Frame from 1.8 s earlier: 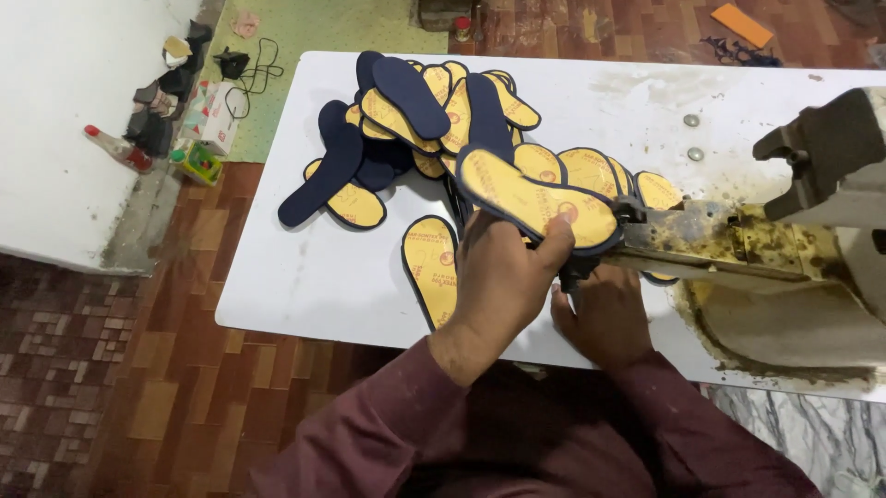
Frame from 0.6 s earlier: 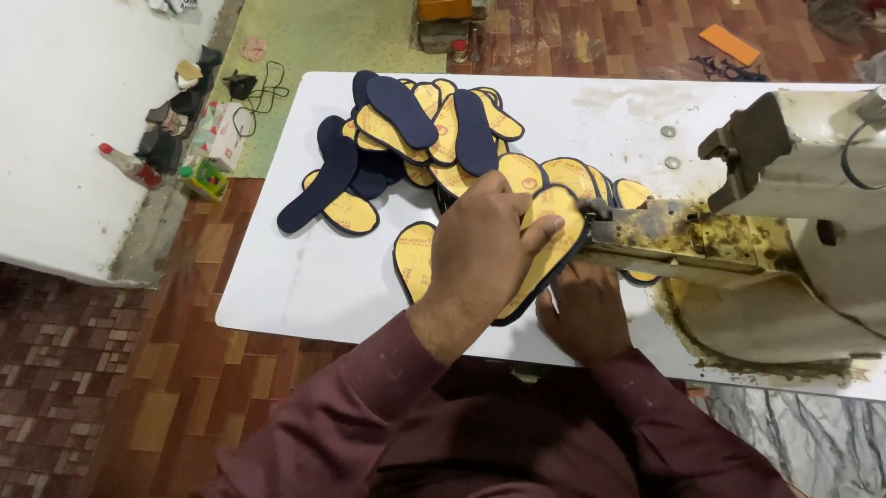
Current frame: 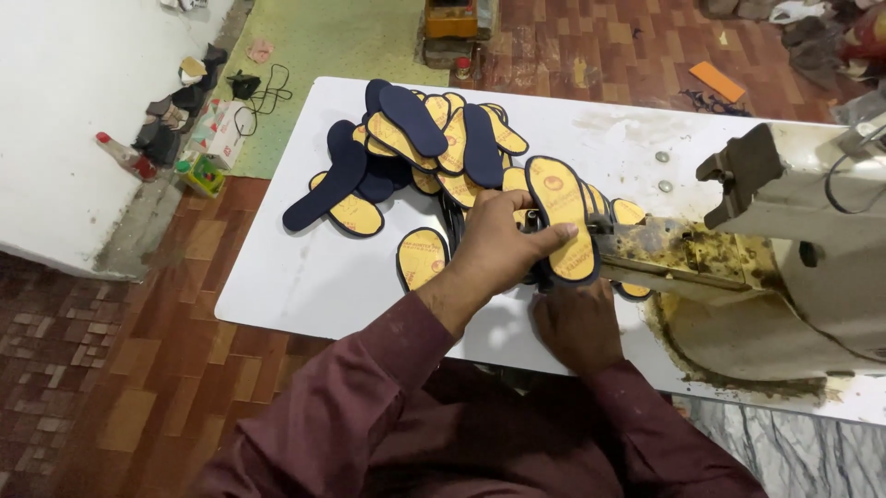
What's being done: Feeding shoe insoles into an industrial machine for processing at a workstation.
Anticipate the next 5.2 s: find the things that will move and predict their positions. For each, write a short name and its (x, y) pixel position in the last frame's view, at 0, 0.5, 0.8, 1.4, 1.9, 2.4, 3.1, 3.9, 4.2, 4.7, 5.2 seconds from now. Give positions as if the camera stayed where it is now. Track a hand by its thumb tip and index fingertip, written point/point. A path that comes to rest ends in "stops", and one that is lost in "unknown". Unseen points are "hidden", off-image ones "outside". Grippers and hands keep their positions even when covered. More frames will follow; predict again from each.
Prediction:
small yellow and navy insole: (562, 221) (545, 187) (546, 191) (526, 195) (534, 211) (531, 228) (572, 266) (520, 316) (517, 311) (603, 273) (453, 187)
left hand: (567, 232)/(541, 210) (559, 206)/(529, 207) (561, 207)/(530, 213) (555, 214)/(526, 230) (571, 213)/(562, 176) (570, 215)/(570, 216) (568, 250)/(540, 248) (478, 299)/(499, 296) (481, 299)/(493, 287) (510, 335)/(518, 327) (443, 240)/(449, 279)
right hand: (541, 301)/(552, 296) (541, 300)/(554, 293) (541, 300)/(558, 296) (541, 301)/(559, 305) (542, 301)/(555, 293) (543, 301)/(555, 292) (533, 304)/(554, 277) (552, 324)/(542, 324) (535, 323)/(518, 315) (569, 297)/(597, 323) (525, 308)/(513, 297)

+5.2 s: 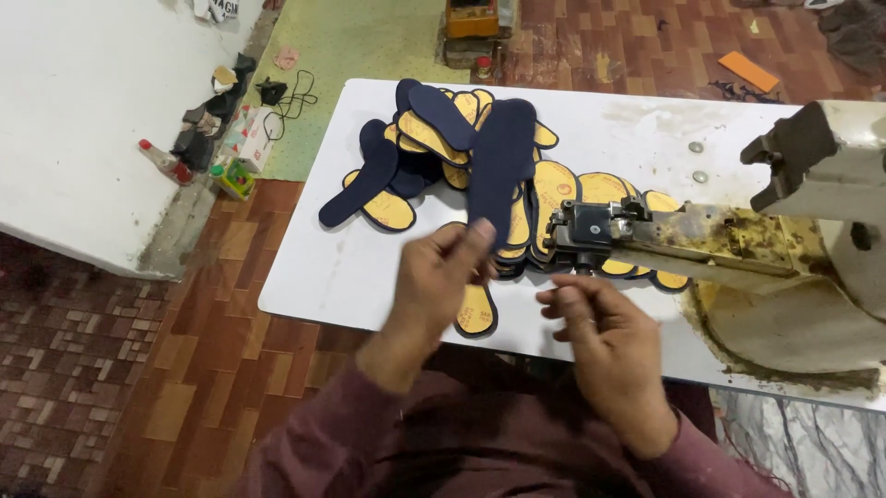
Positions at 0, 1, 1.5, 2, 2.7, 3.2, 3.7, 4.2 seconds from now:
small yellow and navy insole: (498, 173) (380, 164) stops
yellow and navy insole marked 26: (468, 288) (537, 309) (588, 250) (615, 215) (594, 173) (578, 164) (585, 180) (564, 165)
left hand: (487, 225)/(491, 263) (540, 310)/(547, 283) (571, 276)/(560, 238) (598, 223)/(580, 219) (588, 193)/(552, 202) (581, 189)/(543, 203) (585, 198)/(546, 200) (580, 199)/(543, 217)
right hand: (566, 292)/(552, 283) (565, 321)/(528, 327) (646, 268)/(591, 269) (562, 309)/(576, 326) (559, 308)/(568, 314) (558, 308)/(565, 288) (551, 305)/(558, 285) (556, 302)/(566, 286)

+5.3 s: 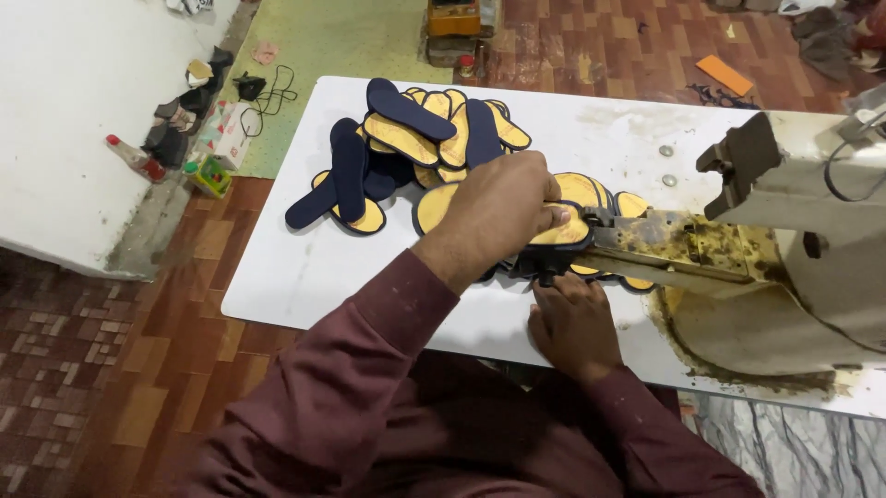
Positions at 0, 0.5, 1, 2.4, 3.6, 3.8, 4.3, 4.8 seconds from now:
yellow and navy insole marked 26: (505, 217) (551, 276) (544, 221) (509, 220) (547, 224) (432, 139) (311, 187) (311, 187)
left hand: (561, 222)/(556, 210) (562, 265)/(532, 234) (552, 213)/(532, 197) (556, 205)/(564, 192) (537, 192)/(531, 195) (429, 118)/(423, 123) (498, 213)/(445, 157) (483, 216)/(422, 174)

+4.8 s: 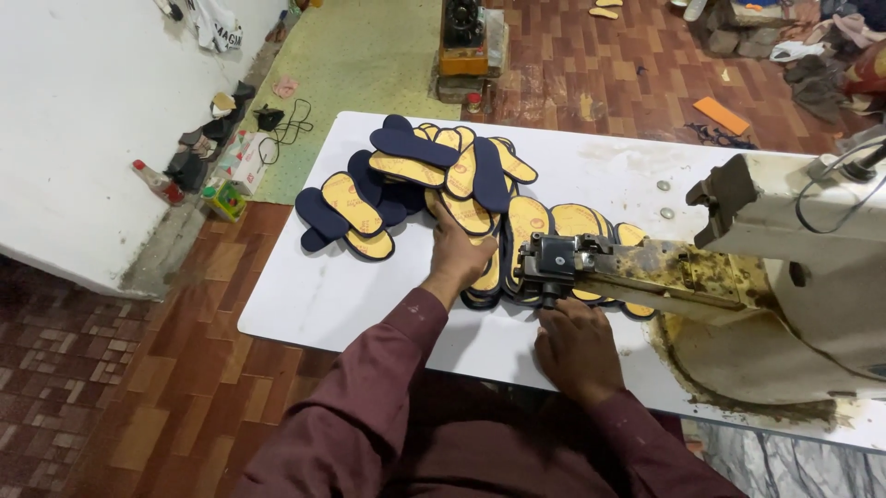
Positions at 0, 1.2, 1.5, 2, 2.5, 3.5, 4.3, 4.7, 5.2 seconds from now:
small yellow and navy insole: (486, 263) (486, 263) (476, 285) (440, 270) (452, 344) (495, 298) (564, 250) (550, 228) (548, 201)
stack of yellow and navy insoles: (482, 270) (477, 307) (478, 306) (461, 301) stops
fanned stack of yellow and navy insoles: (526, 243) (534, 316) (534, 317) (519, 322) stops
batch of yellow and navy insoles: (576, 228) (576, 228) (568, 235) (557, 252) (551, 257) hidden hidden hidden hidden
navy insole: (414, 148) (383, 174) stops
navy insole: (489, 174) (500, 200) stops
yellow insole with navy edge: (407, 169) (365, 207) stops
yellow insole with navy edge: (467, 210) (450, 247) (436, 252) stops
left hand: (492, 241)/(435, 202) (438, 288)/(457, 233) (501, 299)/(462, 247) (476, 275)/(437, 246) (507, 336)/(515, 299) (533, 274)/(512, 242) (559, 250)/(539, 224) (570, 245)/(549, 243) (561, 220)/(535, 230)
right hand: (541, 328)/(542, 325) (531, 343)/(551, 311) (555, 312)/(594, 298) (521, 324)/(559, 310) (523, 330)/(517, 330) (589, 342)/(546, 351) (547, 344)/(564, 318) stops

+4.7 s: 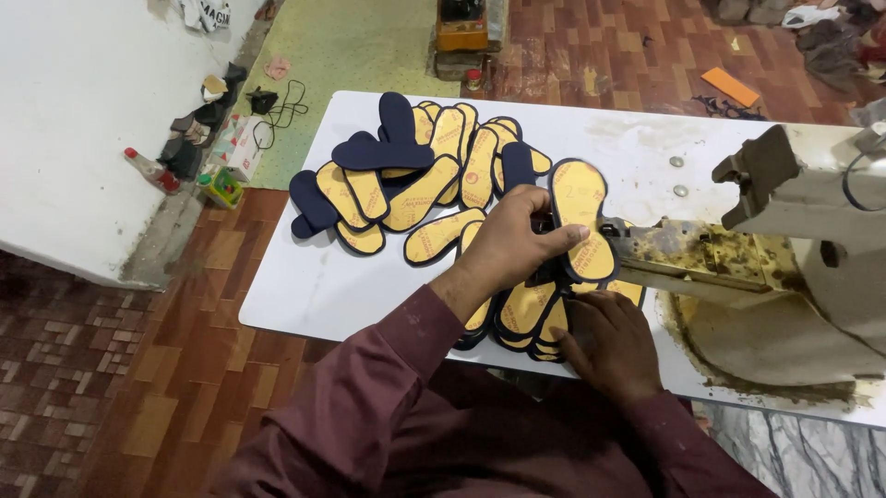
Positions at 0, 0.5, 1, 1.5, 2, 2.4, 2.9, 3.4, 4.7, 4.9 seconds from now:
small yellow and navy insole: (583, 221) (574, 194) (549, 201) (551, 214) (556, 224) (555, 236) (565, 264) (586, 260) (549, 225) (556, 234)
left hand: (584, 231)/(561, 229) (574, 204)/(546, 215) (568, 225)/(532, 235) (567, 218)/(504, 136) (580, 221)/(588, 219) (578, 222)/(581, 221) (588, 239)/(562, 235) (581, 267)/(553, 260) (580, 219)/(578, 188) (584, 228)/(587, 212)
right hand: (554, 331)/(572, 302) (554, 331)/(572, 310) (556, 331)/(571, 309) (556, 333)/(571, 308) (559, 330)/(573, 308) (557, 330)/(572, 308) (557, 331)/(572, 311) (560, 329)/(578, 325) (558, 330)/(572, 309) (559, 330)/(573, 310)

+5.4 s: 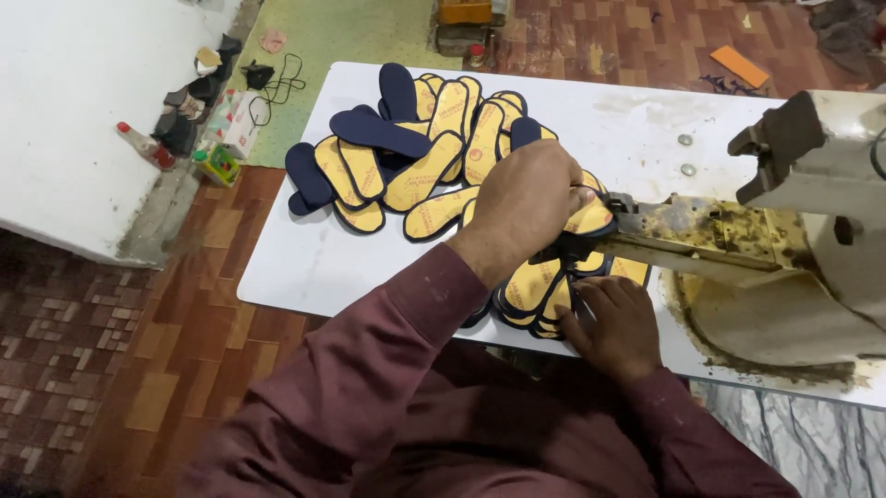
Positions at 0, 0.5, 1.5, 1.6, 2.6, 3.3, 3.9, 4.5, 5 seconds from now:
small yellow and navy insole: (561, 219) (589, 245) (398, 187) stops
yellow insole with navy border: (494, 259) (494, 259) (489, 250) (486, 253) (504, 280) (582, 317) (605, 229) (629, 216) (625, 195)
left hand: (584, 195)/(580, 190) (583, 213)/(557, 211) (484, 275)/(456, 225) (470, 267)/(449, 218) (511, 293)/(500, 227) (550, 292)/(521, 275) (564, 217)/(538, 179) (592, 225)/(555, 174) (587, 203)/(567, 202)
right hand: (559, 307)/(575, 287) (562, 305)/(589, 299) (561, 309)/(574, 287) (566, 311)/(577, 288) (509, 292)/(516, 265) (567, 290)/(561, 319) (522, 321)/(533, 270) (506, 329)/(534, 256) (510, 325)/(534, 263)

